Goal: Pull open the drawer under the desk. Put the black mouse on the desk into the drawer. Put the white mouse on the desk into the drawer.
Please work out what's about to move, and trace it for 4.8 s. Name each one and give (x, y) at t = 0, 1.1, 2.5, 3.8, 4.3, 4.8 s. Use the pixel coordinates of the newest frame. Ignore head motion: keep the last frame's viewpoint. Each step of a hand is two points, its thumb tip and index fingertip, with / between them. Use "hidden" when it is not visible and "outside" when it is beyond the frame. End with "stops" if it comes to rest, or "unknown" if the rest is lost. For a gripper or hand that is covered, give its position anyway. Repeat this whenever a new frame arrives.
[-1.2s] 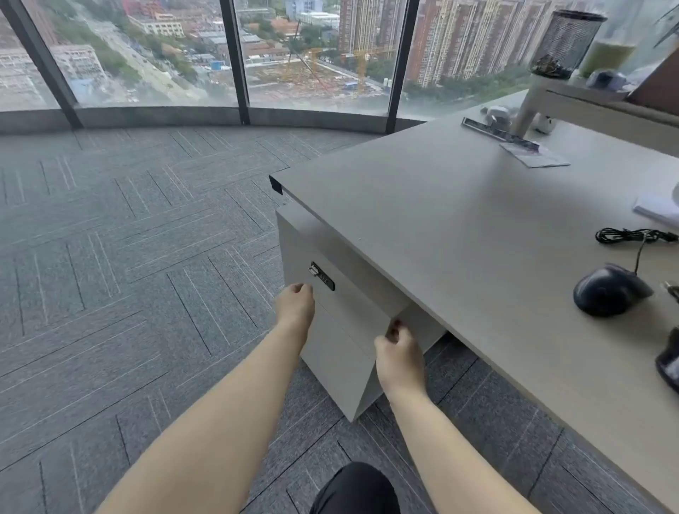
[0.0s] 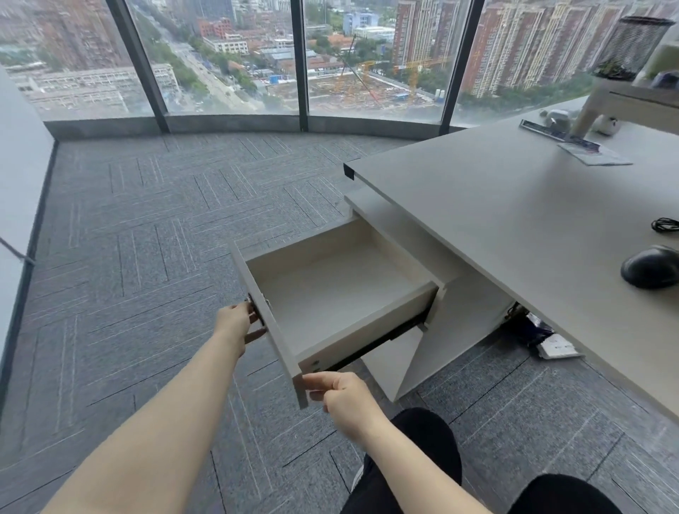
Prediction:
black wired mouse: (650, 268) outside (317, 264) (318, 296) stops
black wired mouse: hidden outside (363, 258) (374, 296) stops
left hand: (250, 304)/(257, 304) outside/(669, 247) (324, 268)/(309, 254) outside outside (637, 267)/(629, 233)
right hand: (333, 402)/(296, 386) outside (360, 266)/(362, 245) outside outside outside

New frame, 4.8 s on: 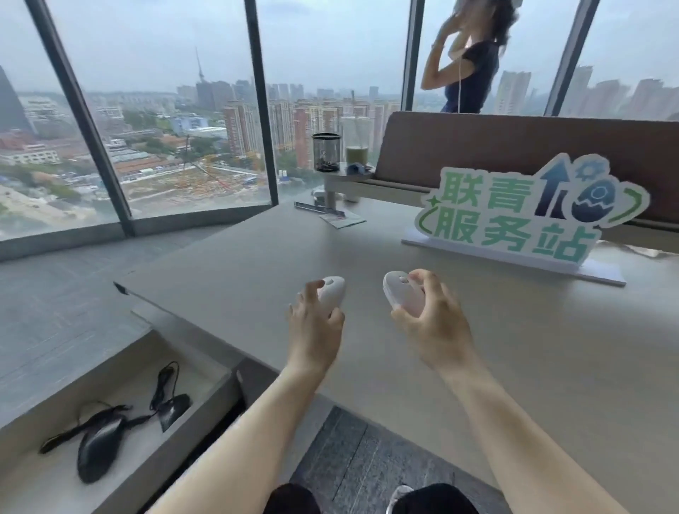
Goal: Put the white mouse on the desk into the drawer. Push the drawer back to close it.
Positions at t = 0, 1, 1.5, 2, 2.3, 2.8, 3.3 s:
beige wooden drawer: (111, 435) (111, 435) (111, 435) (115, 442) (133, 423) (173, 385) (203, 369)
white wireless mouse: (330, 295) (14, 470) outside outside outside outside hidden
white wireless mouse: (403, 293) (100, 440) (24, 478) (24, 478) (24, 478) hidden hidden
left hand: (330, 313)/(322, 289) (52, 493)/(46, 475) outside outside outside/(34, 488) (129, 411)/(146, 400) (184, 368)/(194, 362)
right hand: (399, 309)/(409, 276) (126, 458)/(138, 430) (48, 485)/(56, 497) outside outside (174, 437)/(207, 429) (225, 385)/(261, 368)

